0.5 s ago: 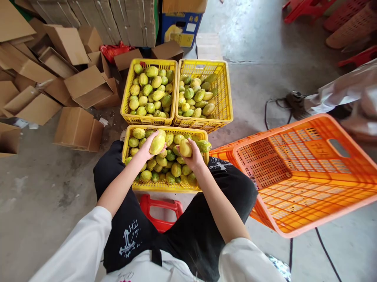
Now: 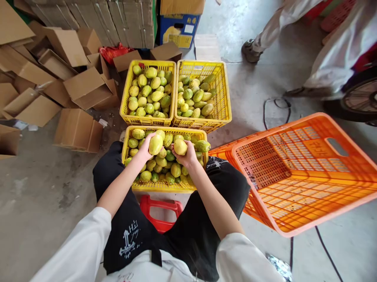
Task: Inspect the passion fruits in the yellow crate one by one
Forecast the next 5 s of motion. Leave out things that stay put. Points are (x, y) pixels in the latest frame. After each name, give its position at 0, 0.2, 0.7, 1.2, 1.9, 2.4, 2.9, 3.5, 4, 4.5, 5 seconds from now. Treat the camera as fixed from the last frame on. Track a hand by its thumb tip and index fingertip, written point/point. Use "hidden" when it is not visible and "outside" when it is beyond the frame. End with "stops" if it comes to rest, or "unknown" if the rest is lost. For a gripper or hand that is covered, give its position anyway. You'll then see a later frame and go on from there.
round yellow passion fruit: (180, 147) (179, 149) (181, 150) (187, 151) (178, 148) (181, 151) (185, 152) (178, 149) (180, 150) (178, 150) (176, 150)
left hand: (155, 133)/(157, 135) (154, 133)/(160, 134) (159, 133)/(161, 136) (156, 134)/(160, 136) (158, 132)/(161, 135) (155, 134)/(159, 135) (157, 133)/(162, 136) (154, 137)/(162, 137) (159, 134)/(160, 137) (154, 137)/(158, 138) (153, 138)/(156, 142)
right hand: (183, 141)/(178, 140) (181, 142)/(176, 141) (178, 139)/(180, 141) (190, 140)/(186, 143) (177, 136)/(177, 140) (179, 140)/(177, 142) (186, 142)/(185, 143) (178, 141)/(173, 142) (181, 140)/(178, 141) (178, 141)/(175, 142) (174, 142)/(176, 144)

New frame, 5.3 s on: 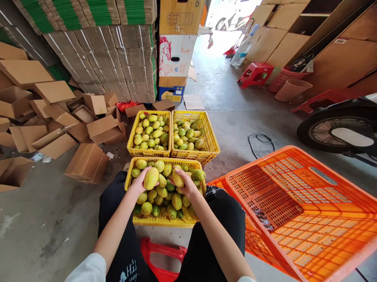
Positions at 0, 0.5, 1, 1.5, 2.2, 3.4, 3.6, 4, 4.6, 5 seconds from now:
yellow oblong passion fruit: (151, 179) (158, 185) (151, 180) (152, 184) (167, 142) stops
round yellow passion fruit: (177, 178) (172, 196) (181, 151) (180, 146) stops
small yellow-green passion fruit: hidden hidden hidden hidden hidden hidden hidden hidden (160, 164) (152, 159)
large green passion fruit: (198, 175) (198, 175) hidden hidden hidden (197, 176) (196, 176) (196, 177) (182, 164) (181, 161)
left hand: (152, 167)/(154, 168) (157, 173)/(164, 176) (149, 171)/(154, 173) (151, 174)/(156, 177) (154, 157)/(158, 160) (158, 200)/(161, 194) (156, 199)/(162, 197) (160, 197)/(163, 196) (167, 160)/(162, 158) (154, 147)/(155, 153)
right hand: (175, 170)/(176, 169) (170, 187)/(165, 190) (186, 150)/(184, 151) (199, 163)/(201, 160) (196, 159)/(195, 158) (189, 178)/(195, 172) (191, 180)/(194, 173) (193, 182)/(192, 174) (177, 157)/(178, 156) (182, 150)/(179, 154)

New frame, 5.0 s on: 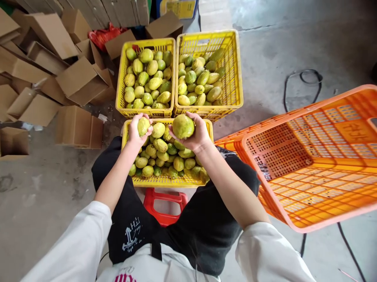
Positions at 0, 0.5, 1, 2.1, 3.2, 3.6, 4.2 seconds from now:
small yellow-green passion fruit: (143, 126) (147, 123) (153, 129) (153, 130) (154, 129) (153, 127) (153, 132)
left hand: (144, 109)/(146, 118) (143, 108)/(150, 106) (159, 116)/(157, 120) (157, 115)/(157, 119) (153, 113)/(158, 118) (149, 116)/(157, 117) (152, 117)/(155, 118)
right hand: (185, 109)/(182, 116) (189, 103)/(181, 113) (180, 108)/(175, 115) (186, 110)/(177, 115) (179, 109)/(175, 118) (181, 110)/(173, 115) (180, 113)/(172, 113)

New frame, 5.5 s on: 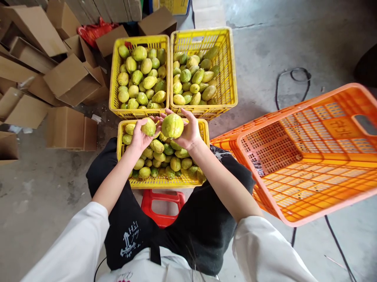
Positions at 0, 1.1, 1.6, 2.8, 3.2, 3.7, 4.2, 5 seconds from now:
right hand: (180, 107)/(171, 108) (180, 104)/(173, 109) (180, 108)/(173, 110) (180, 105)/(175, 109) (174, 115)/(173, 119) (176, 110)/(170, 112) (179, 112)/(174, 111) (176, 109)/(171, 111)

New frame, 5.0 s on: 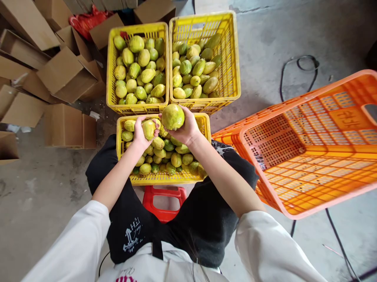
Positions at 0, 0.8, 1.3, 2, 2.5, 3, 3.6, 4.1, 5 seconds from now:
small yellow-green passion fruit: (148, 129) (151, 128) (152, 131) (153, 129) (156, 131) (156, 126) (153, 128) (155, 128) (148, 130)
large green passion fruit: (173, 117) (173, 116) (173, 116) (168, 120) (168, 123) (174, 117) (174, 120) (176, 120) (169, 125)
left hand: (145, 115)/(152, 117) (152, 115)/(151, 113) (157, 116)/(156, 121) (163, 128)/(159, 129) (162, 134)/(161, 125) (167, 128)/(161, 119) (161, 120)/(159, 120) (153, 111)/(160, 119) (143, 109)/(156, 112)
right hand: (175, 103)/(170, 105) (176, 99)/(168, 103) (176, 95)/(167, 105) (157, 117)/(162, 112) (158, 120)/(165, 115) (174, 100)/(172, 110) (171, 96)/(165, 111) (176, 95)/(168, 110) (167, 108)/(159, 113)

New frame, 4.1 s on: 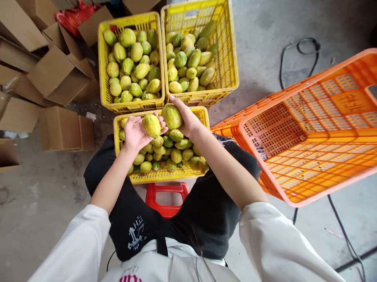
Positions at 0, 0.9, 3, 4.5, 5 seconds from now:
small yellow-green passion fruit: (151, 125) (144, 128) (140, 128) (140, 132) (139, 124)
large green passion fruit: (172, 116) (165, 122) hidden (162, 129) (161, 124)
left hand: (148, 108)/(155, 116) (136, 107)/(151, 109) (136, 110)/(145, 110) (138, 114)/(140, 122) (126, 109)/(139, 109)
right hand: (170, 89)/(164, 106) (162, 104)/(154, 109) unknown

